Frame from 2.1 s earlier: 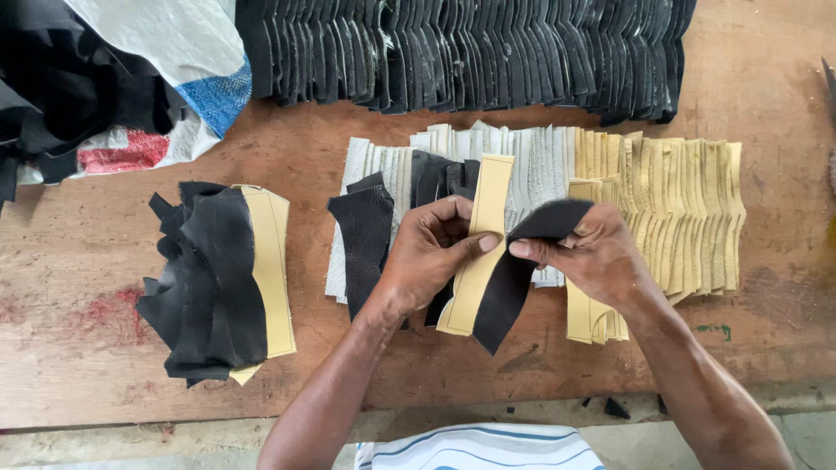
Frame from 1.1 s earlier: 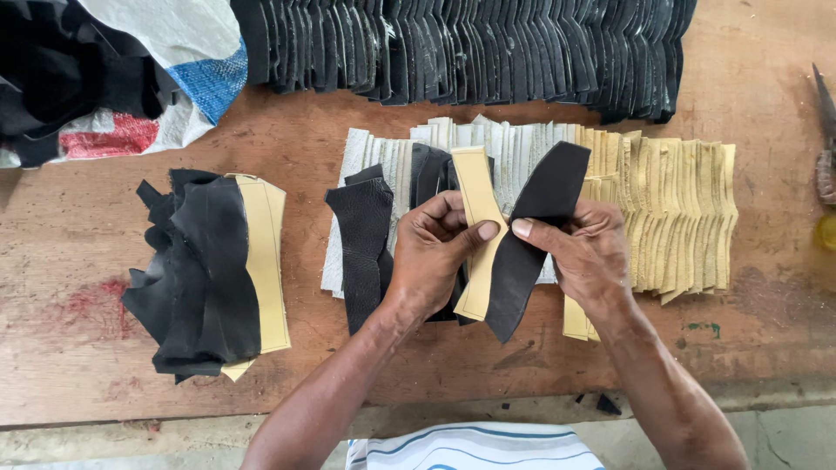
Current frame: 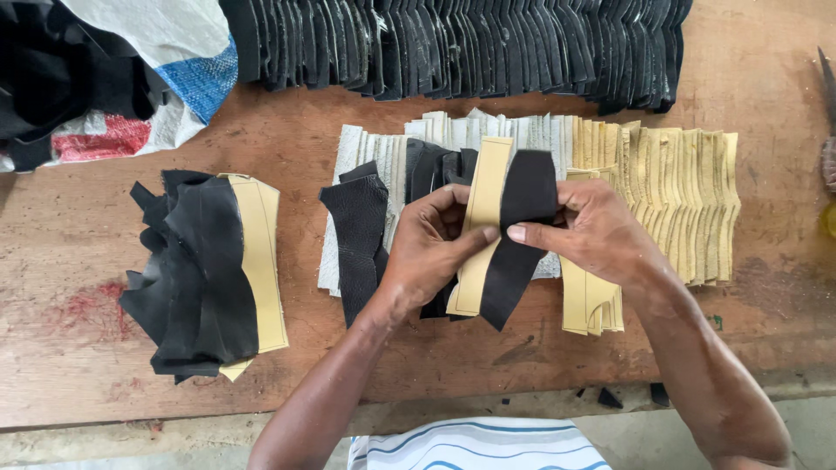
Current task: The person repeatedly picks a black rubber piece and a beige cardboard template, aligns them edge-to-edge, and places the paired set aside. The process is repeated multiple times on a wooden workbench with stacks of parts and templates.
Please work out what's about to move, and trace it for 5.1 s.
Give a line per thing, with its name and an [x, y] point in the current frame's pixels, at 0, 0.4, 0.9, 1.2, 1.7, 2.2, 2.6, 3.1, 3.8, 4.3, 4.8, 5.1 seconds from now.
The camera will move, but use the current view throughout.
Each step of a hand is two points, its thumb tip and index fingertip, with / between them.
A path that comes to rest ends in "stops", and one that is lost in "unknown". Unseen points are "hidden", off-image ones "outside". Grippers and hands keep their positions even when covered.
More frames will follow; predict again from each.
narrow beige template strip: [481, 226] [475, 217] [475, 221] [475, 230] [476, 219] [476, 219] [481, 227] [484, 237] [484, 251] [479, 251] stops
curved black rubber piece: [520, 235] [517, 225] [518, 224] [519, 225] [520, 226] [517, 229] [520, 238] [525, 245] [523, 258] [517, 261] stops
left hand: [495, 231]/[494, 207] [489, 217]/[487, 192] [485, 214]/[481, 194] [485, 216]/[481, 197] [488, 215]/[484, 197] [489, 217]/[485, 197] [498, 223]/[497, 200] [499, 224]/[499, 198] [500, 236]/[500, 197] [495, 225]/[495, 193] [494, 227]/[492, 190] [494, 228]/[490, 186]
right hand: [518, 232]/[516, 217] [510, 218]/[506, 198] [511, 213]/[509, 194] [513, 212]/[510, 198] [511, 214]/[508, 198] [508, 218]/[508, 203] [512, 226]/[509, 212] [522, 223]/[523, 208] [520, 232]/[520, 215] [515, 221]/[514, 207] stops

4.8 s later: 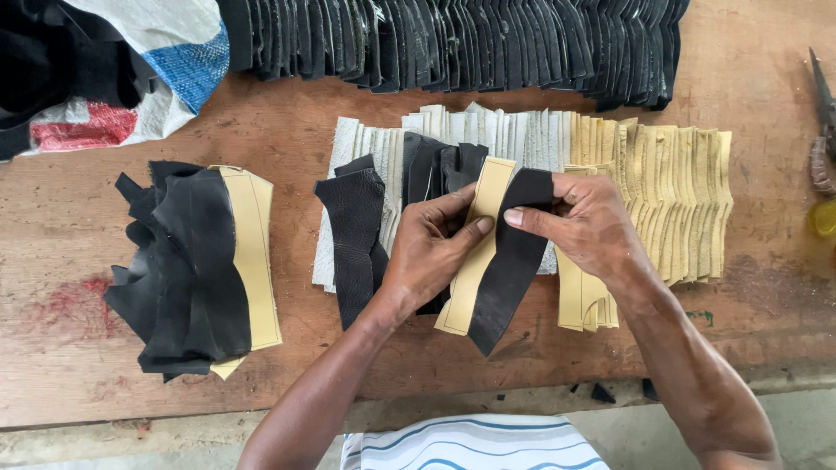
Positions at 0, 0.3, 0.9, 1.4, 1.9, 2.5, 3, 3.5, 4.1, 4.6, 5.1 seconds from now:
narrow beige template strip: [477, 251] [475, 252] [476, 254] [472, 256] [472, 253] [481, 263] stops
left hand: [489, 223]/[488, 186] [489, 224]/[486, 181] [490, 217]/[485, 179] [485, 215]/[486, 183] [485, 214]/[486, 186] [495, 225]/[495, 193] [485, 208]/[486, 184] [482, 210]/[486, 189] [488, 222]/[490, 205] [480, 206]/[483, 190] [478, 203]/[482, 187]

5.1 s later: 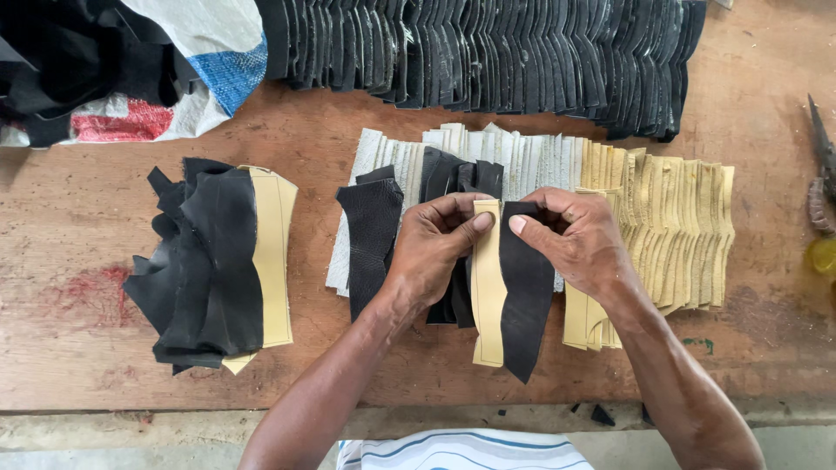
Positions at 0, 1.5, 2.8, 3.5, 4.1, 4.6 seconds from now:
narrow beige template strip: [489, 282] [492, 283] [494, 291] [491, 291] [442, 263] [298, 254]
curved black rubber piece: [526, 287] [529, 286] [531, 294] [530, 295] [438, 222] [260, 257]
left hand: [488, 219]/[492, 204] [491, 220]/[495, 207] [496, 227]/[499, 211] [506, 237]/[494, 223] [358, 283]/[313, 250] [276, 331]/[259, 311]
right hand: [514, 221]/[511, 218] [512, 221]/[513, 220] [507, 222]/[502, 226] [512, 225]/[505, 220] [513, 226]/[516, 184] [281, 195]/[265, 160]

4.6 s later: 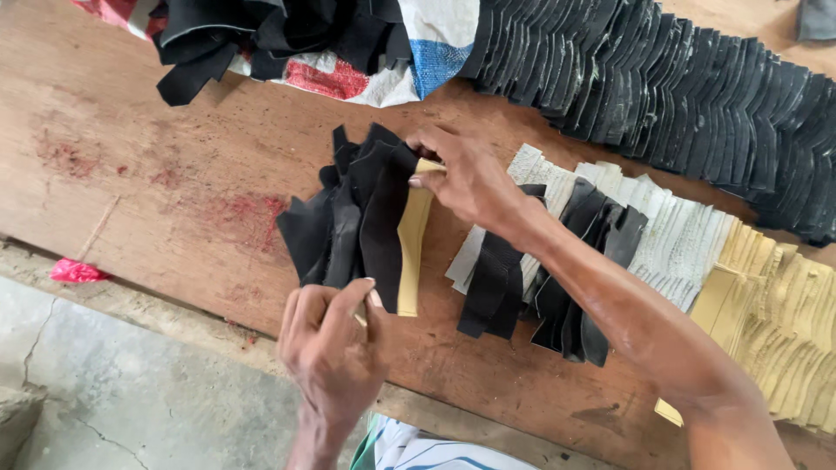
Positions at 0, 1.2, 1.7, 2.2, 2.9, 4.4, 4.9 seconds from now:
notched beige template: [707, 388] [707, 388] [743, 362] outside [708, 322] [685, 294] outside
notched black rubber piece: [663, 248] [663, 248] [663, 248] [663, 248] [663, 248] [661, 282] [702, 324]
left hand: [371, 300]/[367, 277] [622, 346]/[662, 309] [641, 318]/[680, 261] [619, 321]/[684, 292] [586, 252]/[591, 227] [563, 310]/[594, 195] [605, 342]/[607, 332]
right hand: [407, 179]/[404, 144] [664, 312]/[680, 269] [662, 311]/[668, 304] outside [626, 322]/[627, 299] [607, 278]/[615, 275] [730, 320]/[738, 307]

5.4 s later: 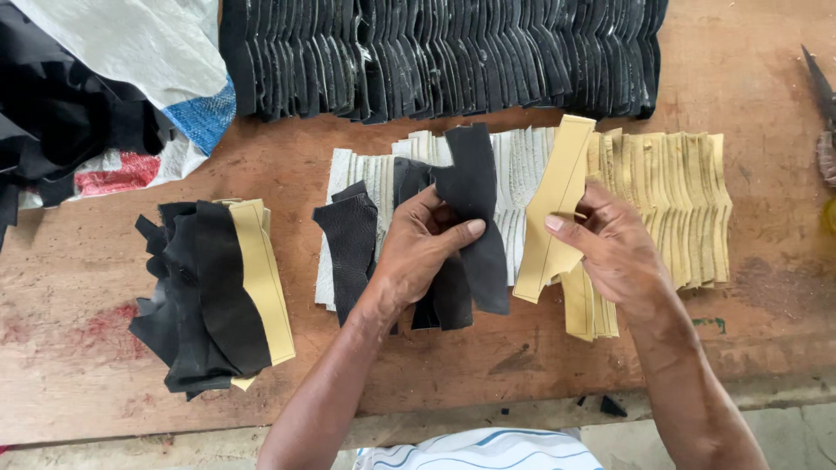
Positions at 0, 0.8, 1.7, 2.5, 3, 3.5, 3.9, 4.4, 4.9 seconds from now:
notched beige template: [555, 214] [536, 230] [530, 237] [525, 242] [522, 253] [525, 247] stops
notched black rubber piece: [477, 219] [482, 230] [480, 235] [477, 236] stops
left hand: [482, 226]/[480, 196] [487, 236]/[485, 204] [490, 240]/[485, 204] [493, 238]/[489, 211] [488, 230]/[486, 203] [493, 235]/[487, 206] [493, 234]/[489, 206] [493, 231]/[482, 204] [489, 227]/[476, 200]
right hand: [549, 224]/[543, 193] [527, 233]/[528, 203] [516, 240]/[517, 210] [510, 240]/[507, 218] [510, 234]/[512, 223] [510, 234]/[509, 218] [512, 234]/[509, 213] [509, 235]/[507, 217] [507, 231]/[503, 213]

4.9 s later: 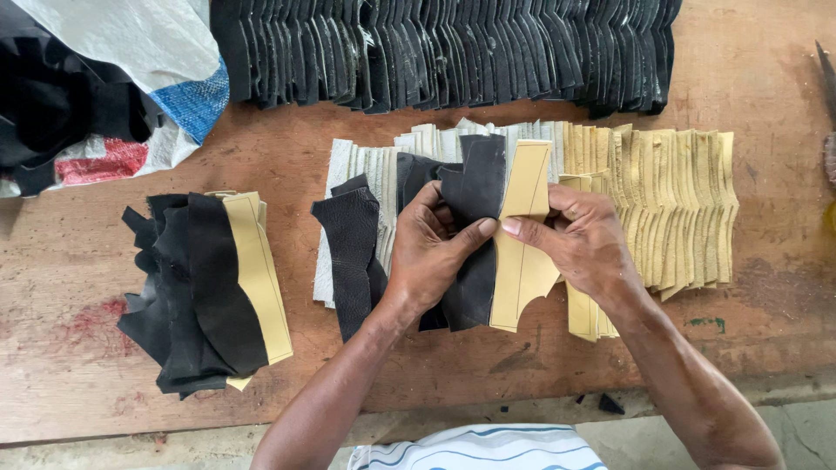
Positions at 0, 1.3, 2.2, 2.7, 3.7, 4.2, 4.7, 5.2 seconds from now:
notched beige template: [524, 238] [516, 252] [517, 255] [519, 258] [522, 262] [522, 263] [521, 259] [517, 266]
notched black rubber piece: [474, 228] [468, 241] [471, 247] [469, 251] [475, 256] [474, 256] [472, 254] [470, 263]
left hand: [492, 223]/[478, 193] [491, 224]/[482, 201] [499, 231]/[494, 206] [489, 221]/[485, 198] [495, 227]/[490, 201] [487, 219]/[485, 195] [494, 221]/[484, 197] [494, 227]/[494, 204]
right hand: [509, 226]/[505, 208] [507, 222]/[505, 214] [510, 225]/[505, 218] [513, 222]/[509, 206] [520, 225]/[515, 211] [520, 223]/[514, 201] [521, 220]/[516, 202] [525, 212]/[531, 207]

